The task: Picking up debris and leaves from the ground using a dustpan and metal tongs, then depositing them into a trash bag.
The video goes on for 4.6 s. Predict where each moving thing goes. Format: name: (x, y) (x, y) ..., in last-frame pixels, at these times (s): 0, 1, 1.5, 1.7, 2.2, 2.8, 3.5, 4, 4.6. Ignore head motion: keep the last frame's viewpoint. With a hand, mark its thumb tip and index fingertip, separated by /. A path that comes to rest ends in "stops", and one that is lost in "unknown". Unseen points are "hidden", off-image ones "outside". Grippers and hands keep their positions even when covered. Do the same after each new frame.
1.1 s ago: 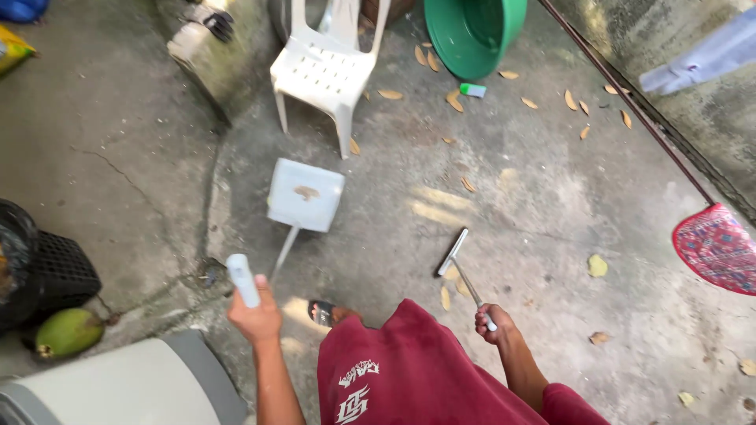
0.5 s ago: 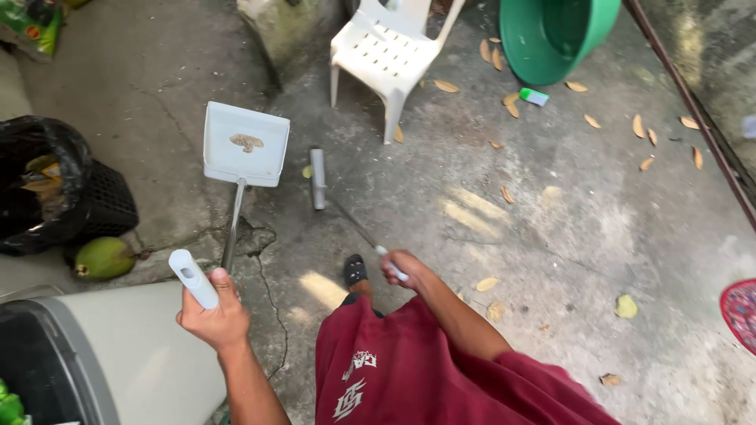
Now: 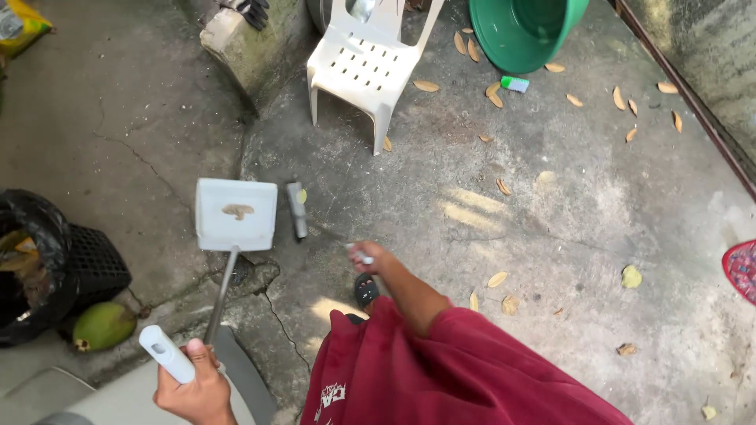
white long-handled dustpan: (235, 228) (322, 187) (419, 192) (449, 190) (498, 189) (500, 192) (503, 191) (483, 198) (466, 204)
small broom with metal handle: (310, 221) (431, 207) (479, 196) (514, 212) (577, 178) (557, 215) (557, 234) (494, 230) (474, 234)
small round yellow-green leaf: (302, 196) (475, 192) (548, 190) (548, 190) (548, 190) (548, 190) (548, 190) hidden hidden
narrow dry brown leaf: (502, 187) (502, 187) (502, 187) (502, 187) (502, 187) (458, 197) (446, 198) (444, 205) (431, 208)
left hand: (196, 335)/(202, 346) (286, 239)/(281, 248) (384, 216)/(376, 223) (420, 210)/(410, 215) (496, 199)/(486, 194) (499, 197)/(491, 190) (500, 195)/(492, 191) (473, 198)/(465, 193) (466, 202)/(460, 185)
right hand: (350, 248)/(348, 247) (467, 260)/(466, 261) (507, 252)/(505, 254) (542, 263)/(541, 265) (570, 233)/(576, 225) (568, 281)/(569, 272) (551, 295)/(555, 288) (496, 285)/(498, 280) (454, 281)/(456, 277)

